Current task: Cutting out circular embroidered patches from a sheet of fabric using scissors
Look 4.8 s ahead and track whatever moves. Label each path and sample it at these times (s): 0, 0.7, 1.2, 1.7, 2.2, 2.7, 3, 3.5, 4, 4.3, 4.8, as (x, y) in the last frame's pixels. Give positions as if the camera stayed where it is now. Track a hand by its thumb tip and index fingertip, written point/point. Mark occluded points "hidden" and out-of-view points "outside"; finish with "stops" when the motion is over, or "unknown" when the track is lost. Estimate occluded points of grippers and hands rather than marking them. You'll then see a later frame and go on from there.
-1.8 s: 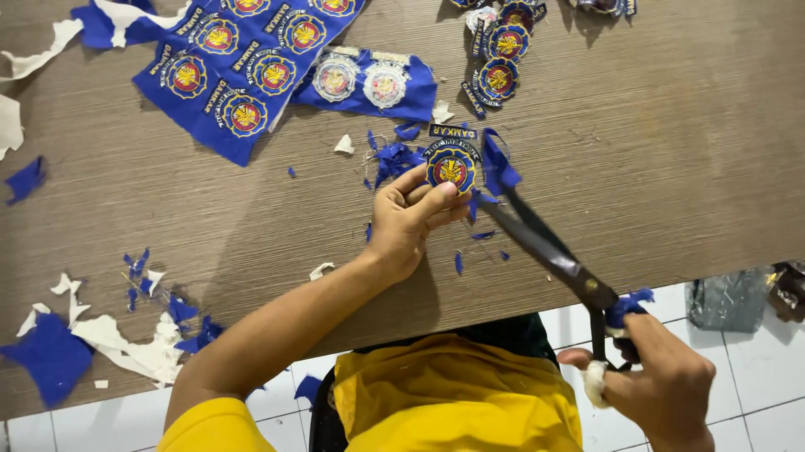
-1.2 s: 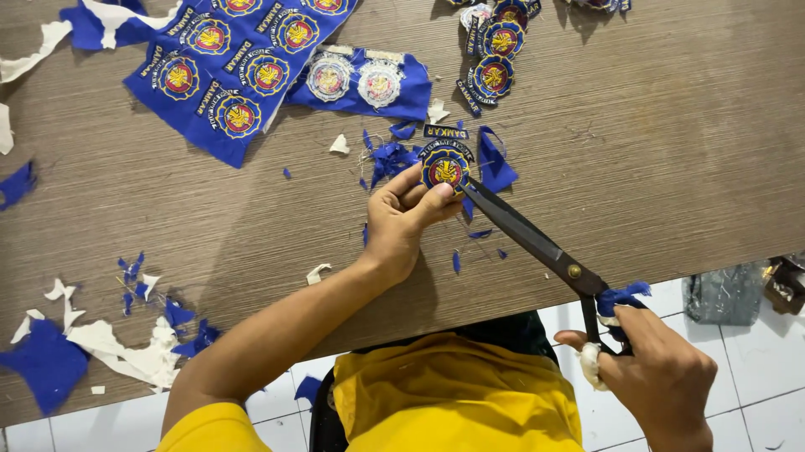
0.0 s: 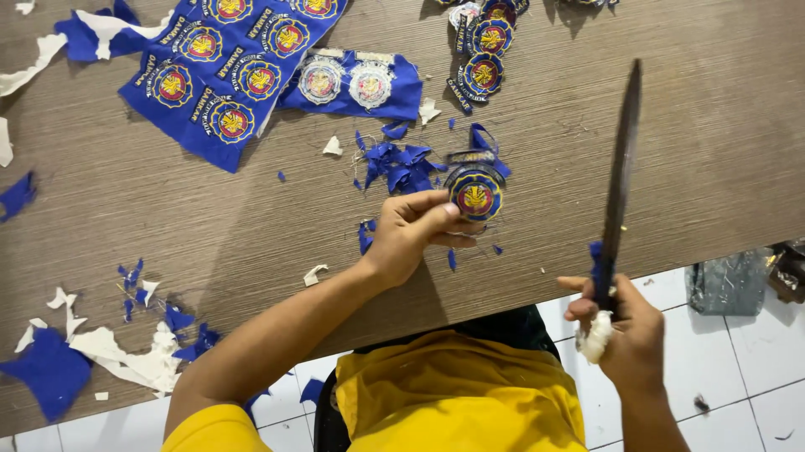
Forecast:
large black scissors: (614, 223) (593, 183) (542, 210) (518, 245) (512, 240) (517, 241) (527, 239) (533, 243) (520, 248) (518, 247) (508, 242)
round embroidered DAMKAR patch: (474, 192) (488, 248) (475, 196) (437, 153) (439, 156) (449, 165) (455, 173) (448, 163) (437, 154) (434, 149) (430, 154)
left hand: (456, 211)/(471, 200) (455, 222)/(480, 221) (460, 218)/(461, 200) (424, 182)/(431, 168) (430, 189)/(439, 173) (429, 190)/(431, 171) (438, 196)/(441, 178) (431, 187)/(434, 168) (424, 183)/(413, 178) (425, 183)/(416, 175) (425, 183)/(420, 182)
right hand: (579, 299)/(584, 303) (503, 257)/(524, 261) (547, 308)/(539, 284) (507, 303)/(553, 308) (532, 314)/(535, 315) (508, 301)/(556, 297) (519, 300)/(570, 314) (525, 303)/(584, 312) (509, 312)/(562, 325) (506, 310)/(560, 322) (492, 308)/(550, 316)

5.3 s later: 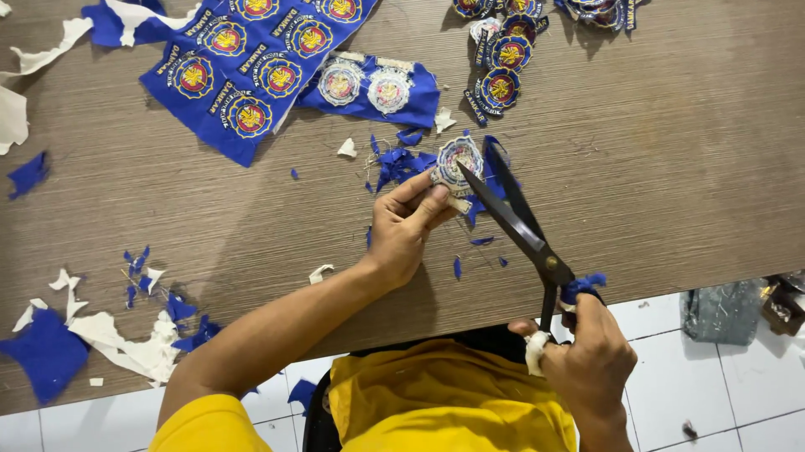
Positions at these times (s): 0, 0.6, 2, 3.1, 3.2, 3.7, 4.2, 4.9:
large black scissors: (543, 254) (564, 257) (558, 249) (595, 258) (593, 263) (583, 265) (579, 261) (592, 157)
round embroidered DAMKAR patch: (458, 167) (457, 166) (463, 171) (459, 186) (460, 185) (462, 185) (466, 190) (499, 227)
left hand: (444, 194)/(446, 174) (441, 190)/(443, 167) (453, 203)/(452, 168) (442, 199)/(443, 172) (444, 199)/(443, 171) (449, 198)/(445, 169) (453, 203)/(457, 164) (480, 244)/(485, 215)
right hand: (513, 316)/(569, 320) (552, 303)/(615, 316) (554, 297)/(612, 312) (587, 296)/(655, 320) (590, 294)/(655, 323) (580, 306)/(636, 334) (575, 304)/(637, 323) (501, 241)/(539, 233)

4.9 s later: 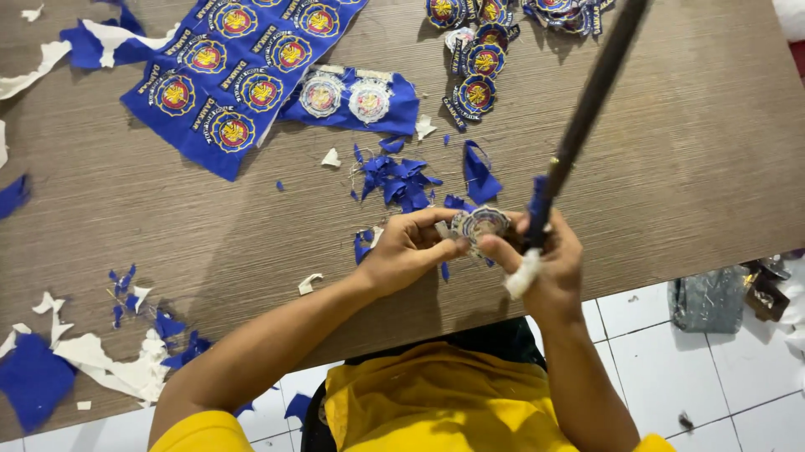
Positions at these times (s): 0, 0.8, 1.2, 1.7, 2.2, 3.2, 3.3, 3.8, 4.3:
large black scissors: (563, 157) (551, 148) (526, 252) (492, 274) (487, 272) (488, 266) (490, 269) (487, 266) (484, 265)
round embroidered DAMKAR patch: (481, 229) (456, 225) (433, 213) stops
left hand: (463, 245)/(467, 217) (467, 237)/(462, 216) (448, 226)/(438, 209) (444, 216)/(432, 209) (441, 213)/(430, 210) (441, 210)/(425, 206) (441, 208)/(423, 207) (442, 211)/(423, 209) (442, 212)/(421, 214)
right hand: (483, 241)/(519, 232) (484, 226)/(506, 226) (556, 339)/(518, 315) (504, 338)/(504, 350) (491, 350)/(501, 349) (483, 349)/(490, 343) (499, 323)/(486, 330) (488, 340)/(494, 335) (487, 337)/(496, 344)

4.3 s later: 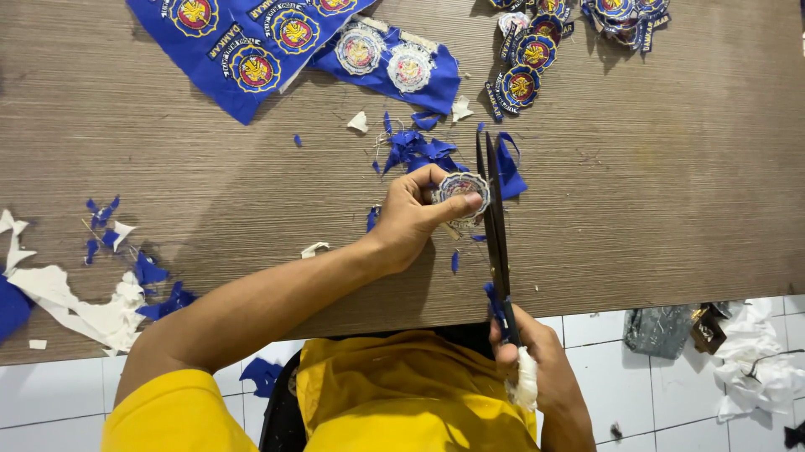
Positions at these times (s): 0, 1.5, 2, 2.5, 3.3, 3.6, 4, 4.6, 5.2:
large black scissors: (498, 261) (493, 256) (494, 262) (493, 258) (529, 250) (522, 244) (513, 246) (553, 233) (528, 280)
round embroidered DAMKAR patch: (462, 197) (461, 197) (463, 200) (463, 200) (478, 196) (478, 193) (470, 181) (431, 160) (462, 201)
left hand: (476, 199)/(453, 198) (475, 198)/(458, 194) (478, 202)/(456, 200) (477, 201)/(457, 199) (472, 202)/(479, 216) (474, 199)/(480, 210) (455, 189)/(472, 196) (465, 179)/(430, 133) (473, 189)/(470, 172)
right hand: (489, 334)/(497, 341) (484, 339)/(480, 343) (508, 356)/(479, 336) (482, 336)/(486, 347) (508, 316)/(537, 331) (498, 312)/(550, 328) (507, 328)/(536, 325) (540, 315)/(546, 315) (554, 381)/(508, 351)

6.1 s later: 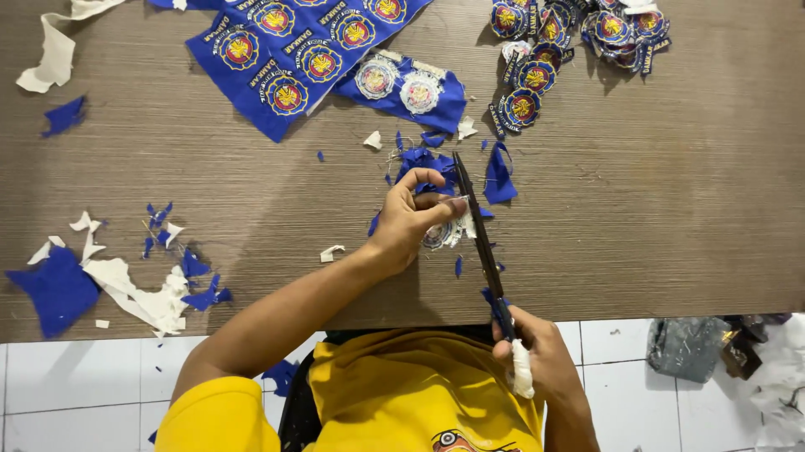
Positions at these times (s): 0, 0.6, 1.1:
round embroidered DAMKAR patch: (445, 226) (444, 218) (446, 208)
left hand: (459, 205)/(440, 184) (461, 208)/(448, 171) (462, 201)/(452, 161)
right hand: (486, 340)/(501, 343) (509, 356)/(505, 350) (511, 339)/(514, 347)

